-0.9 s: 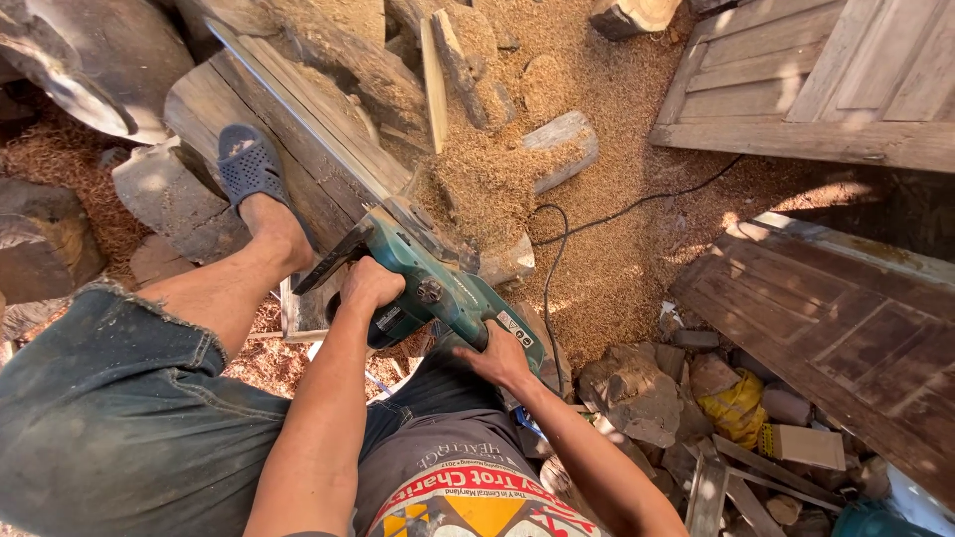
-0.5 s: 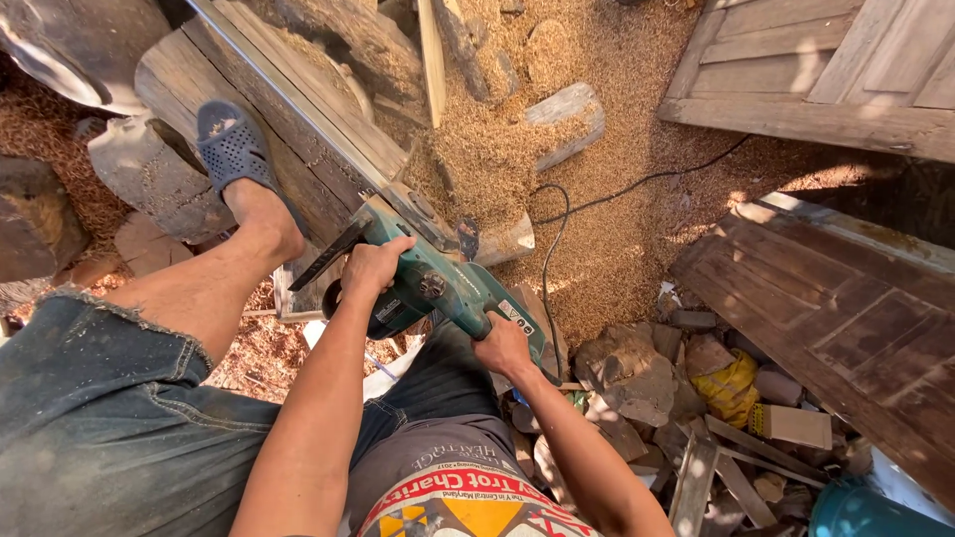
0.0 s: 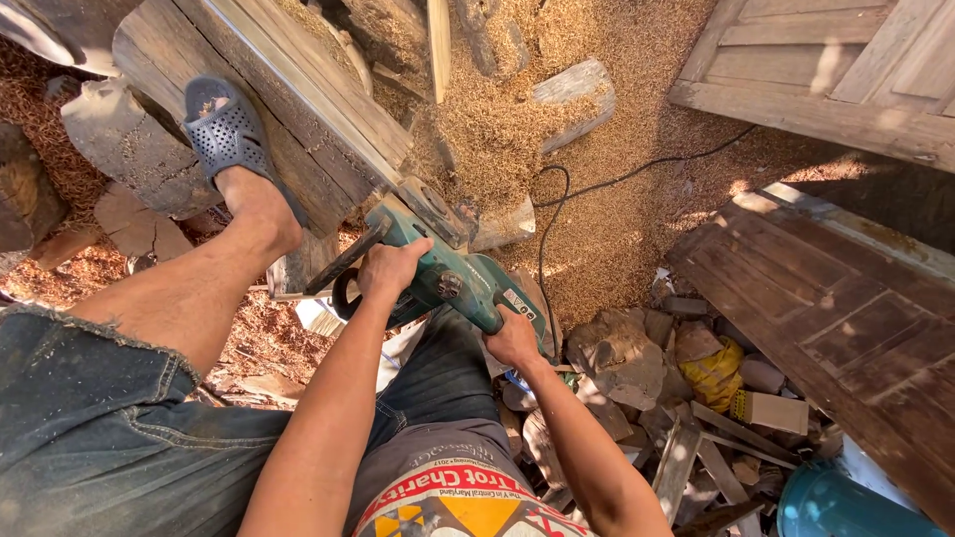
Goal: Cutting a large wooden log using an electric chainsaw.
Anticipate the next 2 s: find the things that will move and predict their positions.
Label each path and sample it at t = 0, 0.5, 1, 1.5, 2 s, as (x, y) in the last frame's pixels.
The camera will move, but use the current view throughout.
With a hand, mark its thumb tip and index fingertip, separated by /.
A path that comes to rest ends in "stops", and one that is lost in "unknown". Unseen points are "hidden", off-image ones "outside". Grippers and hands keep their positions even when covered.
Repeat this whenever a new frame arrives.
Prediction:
left hand: (429, 242)/(393, 261) (427, 240)/(392, 256) (422, 241)/(400, 266) (413, 280)/(400, 267) (406, 277)/(397, 274)

